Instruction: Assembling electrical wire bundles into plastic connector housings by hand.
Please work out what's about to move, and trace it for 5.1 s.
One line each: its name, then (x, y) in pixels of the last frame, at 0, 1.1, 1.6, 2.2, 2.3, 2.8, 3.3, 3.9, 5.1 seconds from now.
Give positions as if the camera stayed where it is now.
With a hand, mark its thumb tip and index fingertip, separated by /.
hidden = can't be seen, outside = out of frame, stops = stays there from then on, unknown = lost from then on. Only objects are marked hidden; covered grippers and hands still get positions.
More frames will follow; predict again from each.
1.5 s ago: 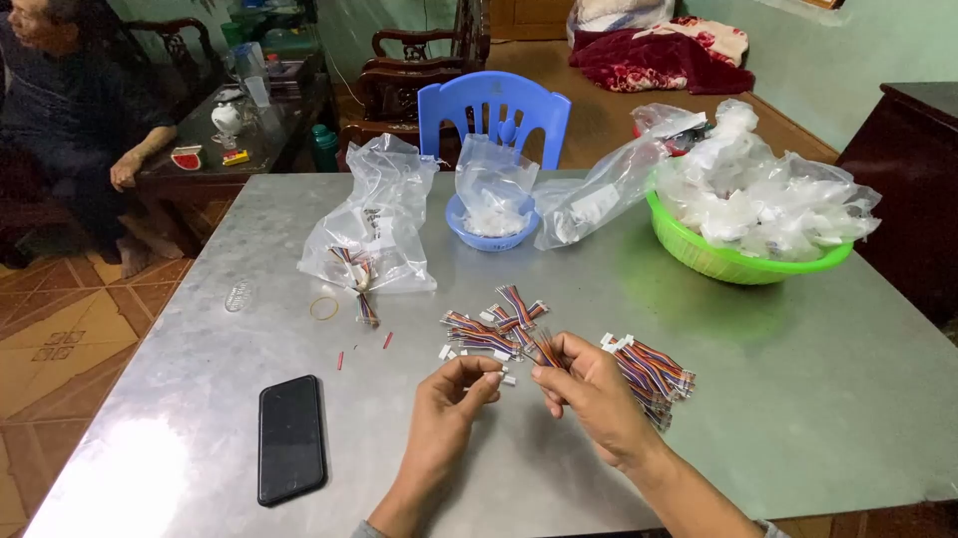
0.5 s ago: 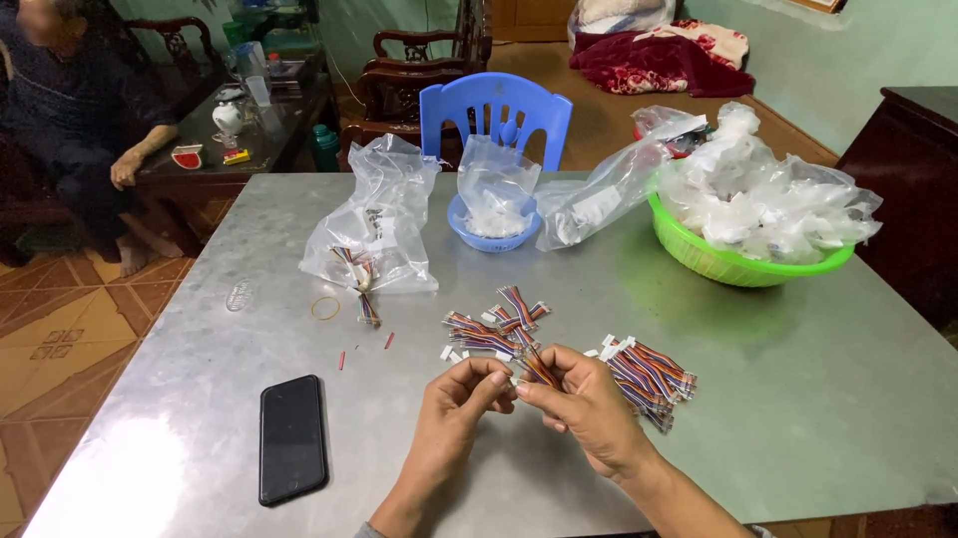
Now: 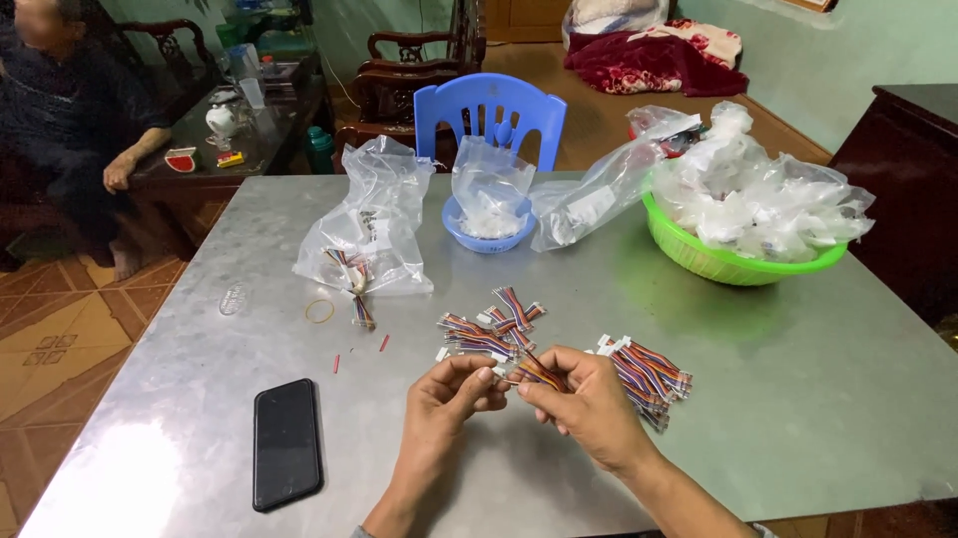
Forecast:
left hand: (489, 372)/(495, 364) (500, 388)/(511, 364) (505, 381)/(508, 381) (502, 390)/(511, 367) (502, 389)/(511, 366) (504, 392)/(513, 366) (500, 393)/(508, 372) (502, 378)/(509, 381) (507, 393)/(511, 367)
right hand: (520, 387)/(518, 385) (517, 389)/(525, 392) (517, 391)/(526, 392) (528, 389)/(530, 389) (529, 390)/(533, 391) (524, 388)/(534, 393) (522, 391)/(526, 392) (517, 390)/(521, 394) (527, 389)/(535, 393)

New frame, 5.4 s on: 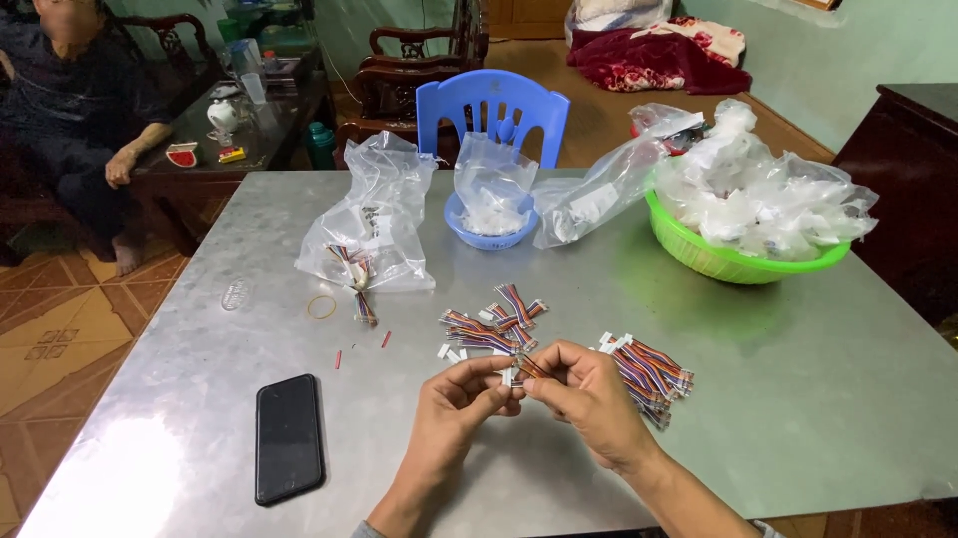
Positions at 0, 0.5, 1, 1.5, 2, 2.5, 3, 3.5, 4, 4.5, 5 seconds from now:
left hand: (509, 388)/(513, 364) (508, 391)/(513, 367) (507, 380)/(512, 376) (510, 390)/(515, 367) (509, 388)/(515, 364) (510, 389)/(515, 364) (509, 390)/(516, 364) (506, 390)/(513, 371) (510, 381)/(512, 383) stops

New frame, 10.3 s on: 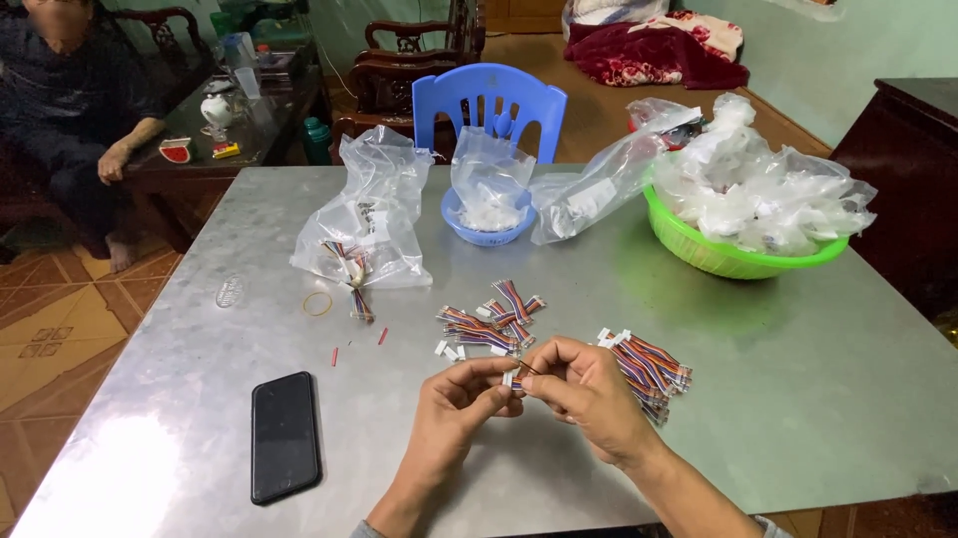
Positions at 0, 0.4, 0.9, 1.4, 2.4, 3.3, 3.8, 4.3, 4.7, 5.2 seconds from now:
multicolored wire bundle: (527, 377) (522, 378) (527, 380) (527, 379) (524, 384) (522, 382) (542, 383) (604, 352) hidden hidden
white plastic connector housing: (509, 380) (508, 377) (509, 380) (509, 379) (514, 382) (510, 382) (508, 377) (575, 349) hidden hidden
left hand: (511, 389)/(518, 366) (509, 382)/(515, 370) (511, 391)/(518, 369) (509, 387)/(516, 363) (511, 381)/(519, 377) (507, 383)/(518, 361) (508, 382)/(515, 363) (491, 390)/(497, 369) (506, 408)/(510, 370) (502, 389)/(497, 363)
right hand: (524, 382)/(536, 385) (520, 383)/(529, 388) (533, 381)/(541, 383) (528, 378)/(540, 388) (522, 382)/(530, 388) (526, 379)/(535, 387) (514, 383)/(530, 395) (582, 354)/(600, 366) (533, 310)/(536, 312) (513, 329)/(516, 328)

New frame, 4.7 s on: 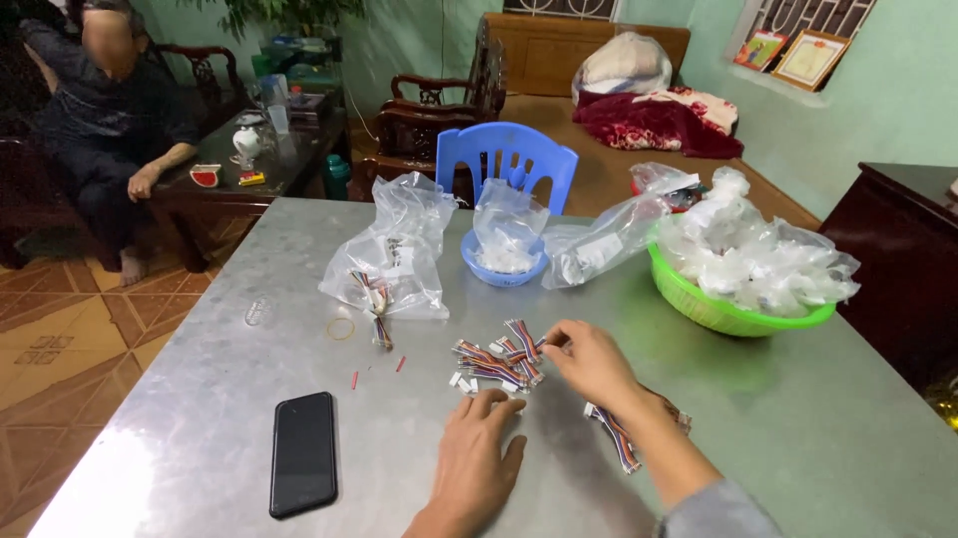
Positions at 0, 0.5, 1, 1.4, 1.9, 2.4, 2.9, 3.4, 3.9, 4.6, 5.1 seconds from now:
multicolored wire bundle: (524, 338) (523, 352) (546, 392) (540, 399) (547, 398) (559, 399) (573, 405) (565, 394) (569, 393) (564, 398) (562, 401)
white plastic connector housing: hidden hidden (469, 384) (469, 384) (469, 384) (469, 384) (484, 390) (501, 397) (520, 404) stops
left hand: (519, 440)/(523, 404) (517, 421)/(513, 395) (538, 429)/(537, 434) (542, 434)/(536, 435) (535, 420)/(540, 431) (532, 428)/(536, 436) (488, 419)/(488, 397) (482, 414)/(484, 414) (520, 407)/(523, 399) (519, 405)/(526, 381) (524, 409)/(528, 384)
right hand: (546, 348)/(548, 351) (527, 365)/(530, 365) (531, 416)/(526, 412) (528, 414)/(538, 423) (531, 410)/(547, 423) (540, 399)/(546, 404) (553, 403)/(557, 402) (543, 411)/(554, 411) (544, 410)/(552, 410) (544, 412)/(543, 412) (542, 414)/(547, 420)

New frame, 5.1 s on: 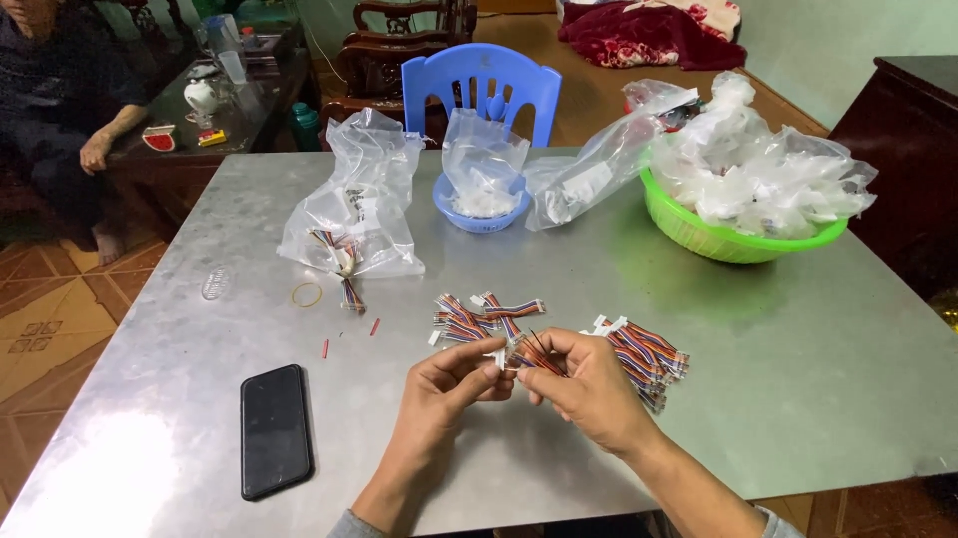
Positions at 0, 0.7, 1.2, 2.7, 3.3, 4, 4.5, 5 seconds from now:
left hand: (497, 369)/(503, 340) (503, 373)/(503, 361) stops

